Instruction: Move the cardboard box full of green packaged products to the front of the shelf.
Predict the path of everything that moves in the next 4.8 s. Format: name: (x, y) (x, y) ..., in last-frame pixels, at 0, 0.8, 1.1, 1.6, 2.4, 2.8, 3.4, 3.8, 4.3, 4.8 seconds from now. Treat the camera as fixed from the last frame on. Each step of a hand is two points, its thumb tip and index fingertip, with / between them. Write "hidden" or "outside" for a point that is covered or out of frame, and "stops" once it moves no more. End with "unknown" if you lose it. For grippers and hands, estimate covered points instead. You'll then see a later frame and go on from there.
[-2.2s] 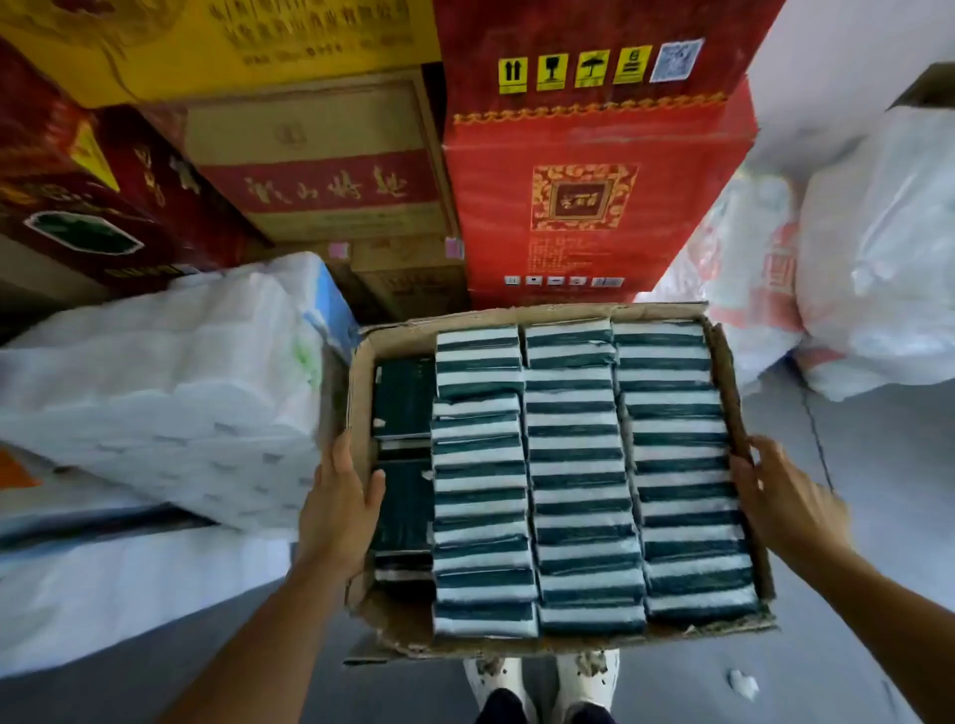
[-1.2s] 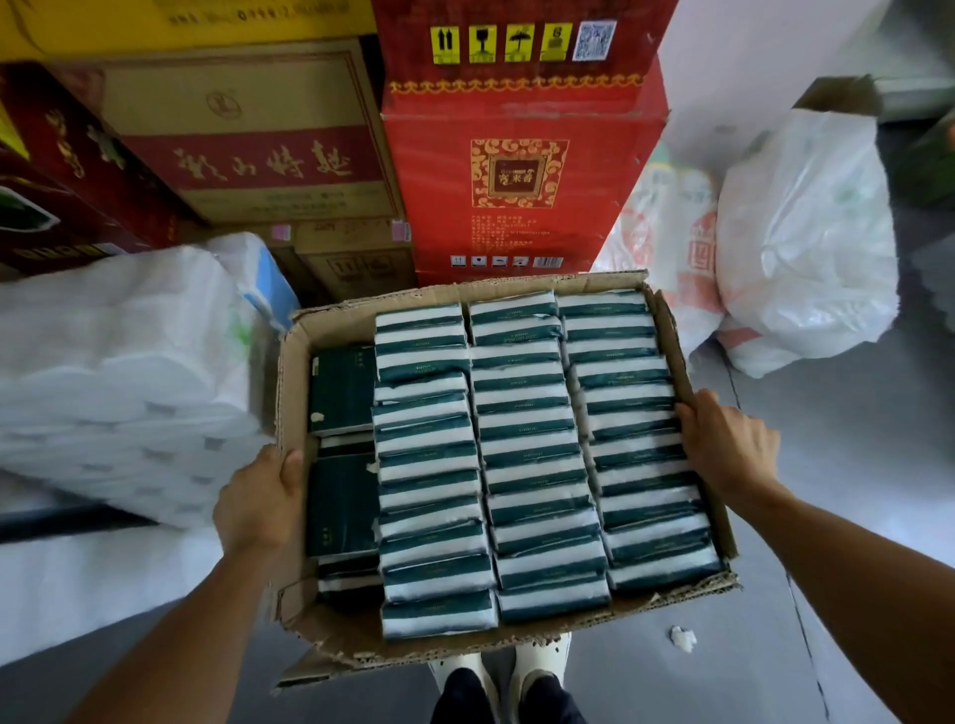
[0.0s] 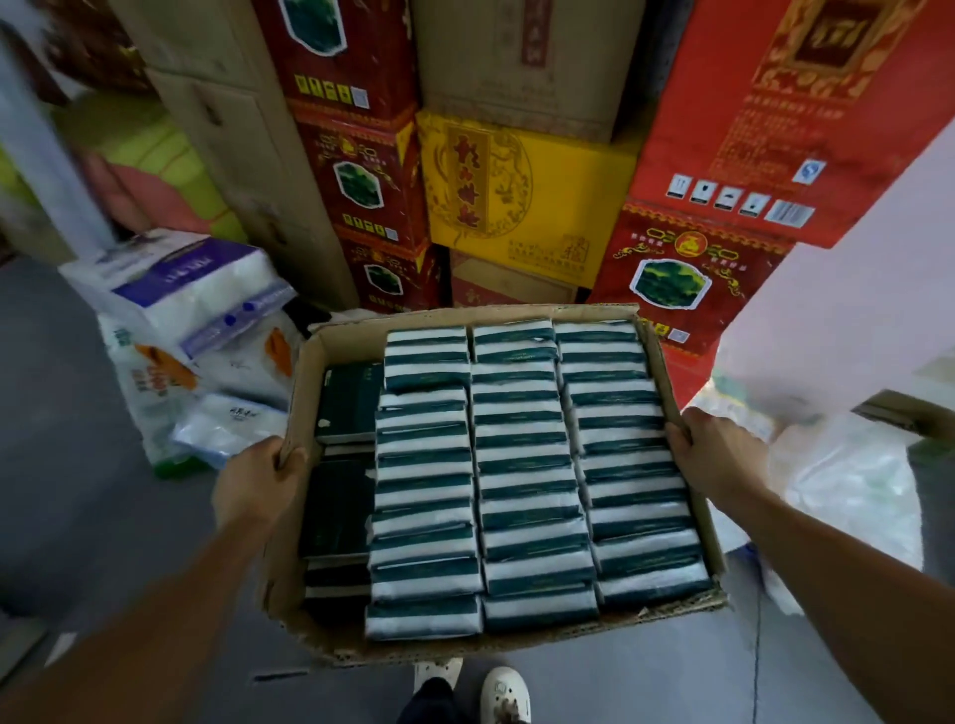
open cardboard box of green packs: (492, 478) (165, 525) outside outside hidden hidden hidden hidden hidden hidden
left hand: (294, 450)/(279, 480) outside outside outside unknown
right hand: (674, 423)/(689, 438) (310, 349)/(335, 353) (119, 372)/(146, 371) outside outside unknown

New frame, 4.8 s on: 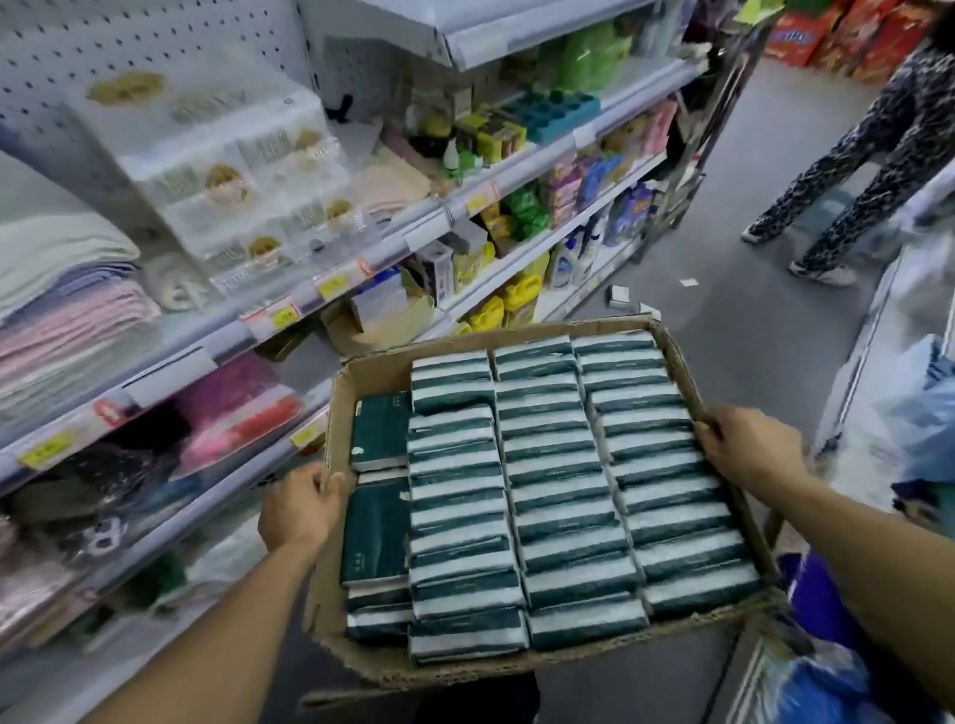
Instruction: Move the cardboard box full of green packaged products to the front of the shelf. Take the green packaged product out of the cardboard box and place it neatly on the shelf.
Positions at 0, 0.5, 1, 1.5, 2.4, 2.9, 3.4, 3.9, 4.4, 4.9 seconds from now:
open cardboard box of green packs: (530, 493) (533, 378) (533, 356) (513, 352) stops
green tissue pack: hidden hidden hidden hidden hidden hidden hidden (484, 352) (485, 287) (478, 245)
green tissue pack: hidden hidden hidden hidden hidden hidden hidden (500, 364) (497, 326) (498, 271)
left hand: (334, 476)/(326, 502) (381, 418)/(385, 438) (418, 418)/(429, 436) (410, 411)/(419, 426) (445, 414)/(413, 424) (497, 407)/(481, 402) (485, 401)/(476, 403) (476, 380)/(480, 382) (474, 336)/(455, 328) (447, 239)/(449, 258)
right hand: (702, 420)/(714, 436) (621, 294)/(631, 300) (577, 277)/(587, 280) (562, 277)/(571, 279) (561, 294)/(567, 287) (528, 353)/(527, 355) (497, 357)/(495, 361) (508, 332)/(496, 336) (513, 280)/(517, 284) (528, 254)/(517, 238)

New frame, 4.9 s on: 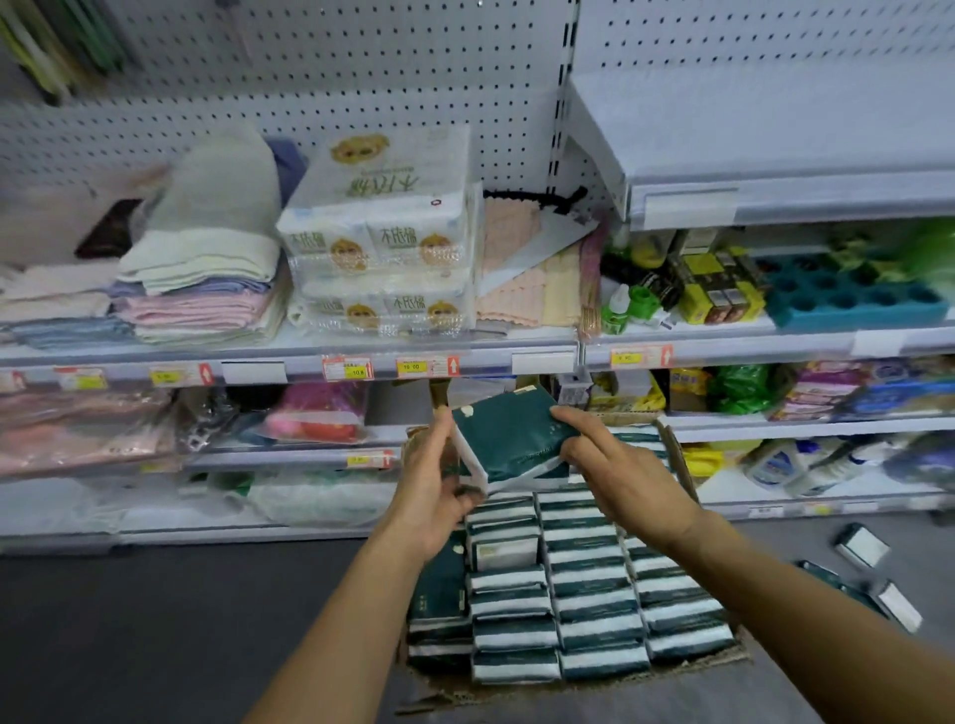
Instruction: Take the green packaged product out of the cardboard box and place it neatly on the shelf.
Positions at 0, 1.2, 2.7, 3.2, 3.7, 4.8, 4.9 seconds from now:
green tissue pack: (512, 434) (901, 250) (639, 31) outside (671, 5) (647, 33) (654, 27)
green tissue pack: (510, 479) (751, 241) (604, 57) (645, 20) (760, 13) (710, 36) (719, 26)
left hand: (461, 414)/(477, 426) (784, 255)/(759, 255) (590, 30)/(594, 41) (638, 30)/(629, 31) (648, 32)/outside (642, 43)/outside (652, 36)/outside
right hand: (587, 476)/(568, 455) (872, 283)/(836, 266) (655, 40)/(649, 4) outside/(645, 35) (770, 24)/outside (724, 35)/outside (732, 16)/outside

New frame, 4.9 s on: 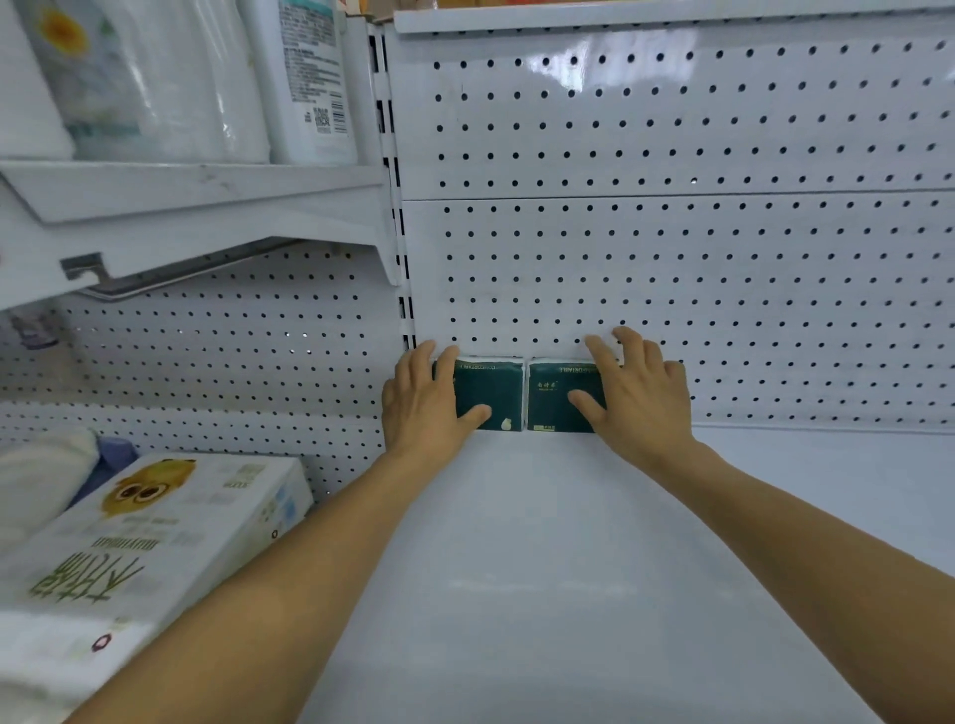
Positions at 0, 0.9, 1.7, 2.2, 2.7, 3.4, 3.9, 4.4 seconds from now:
green tissue pack: hidden hidden hidden outside outside hidden hidden (810, 556)
green tissue pack: hidden hidden hidden outside outside outside outside (550, 571)
left hand: (484, 402)/(450, 346) outside outside outside outside outside outside (520, 545)/(496, 509)
right hand: (578, 390)/(595, 340) outside outside outside outside outside outside (766, 488)/(776, 443)

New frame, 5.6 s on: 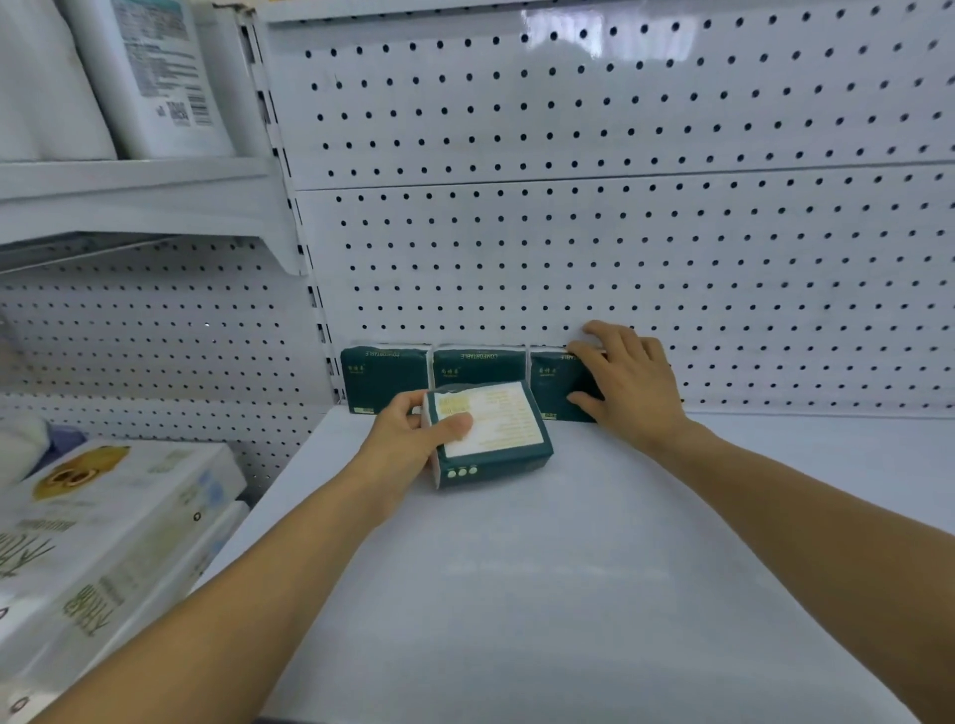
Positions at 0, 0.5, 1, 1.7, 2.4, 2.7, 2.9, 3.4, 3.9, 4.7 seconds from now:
green tissue pack: (488, 433) (528, 388) (593, 428) (693, 390) (676, 387) stops
left hand: (469, 420)/(446, 396) (444, 360)/(486, 398) (579, 403)/(574, 378) (551, 422)/(571, 352) (588, 403)/(579, 324) (543, 471)/(517, 371) (384, 686)/(356, 552) outside outside outside
right hand: (578, 403)/(581, 346) (562, 401)/(563, 388) (577, 413)/(570, 326) (726, 395)/(737, 392) (723, 399)/(768, 362) (677, 485)/(704, 414) (535, 707)/(561, 594) outside outside outside

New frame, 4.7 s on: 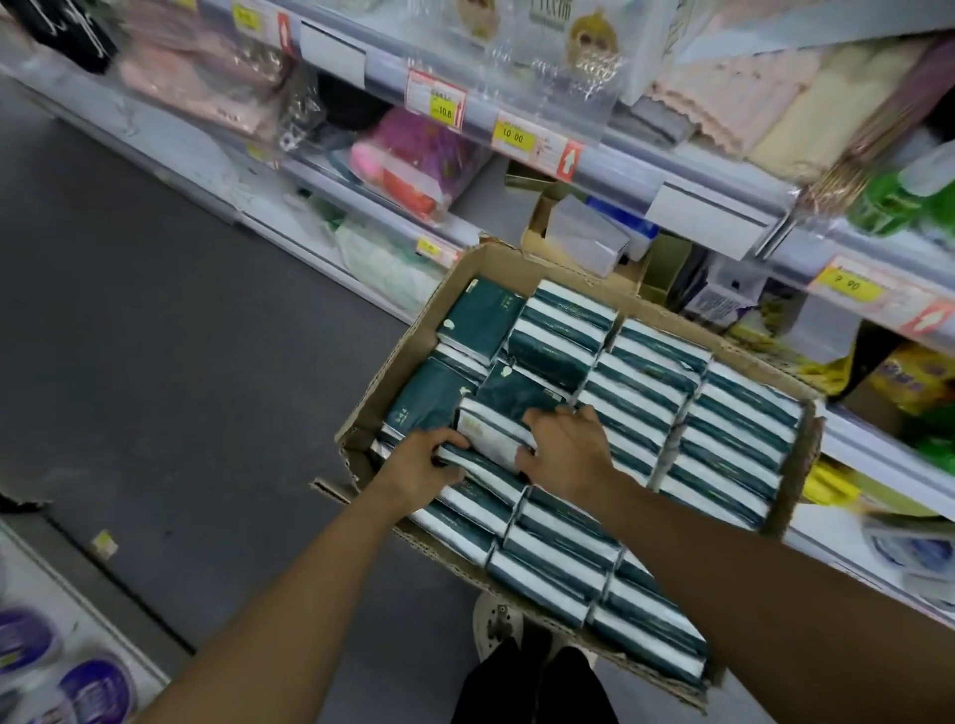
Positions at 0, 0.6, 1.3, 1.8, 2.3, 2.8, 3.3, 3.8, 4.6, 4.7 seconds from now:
green tissue pack: (497, 430) (636, 344) hidden hidden hidden hidden hidden hidden hidden hidden
green tissue pack: (479, 470) (534, 393) hidden hidden hidden hidden hidden hidden hidden hidden
left hand: (463, 473)/(468, 451) (519, 326)/(521, 361) unknown
right hand: (517, 439)/(529, 420) (701, 394)/(691, 351) unknown

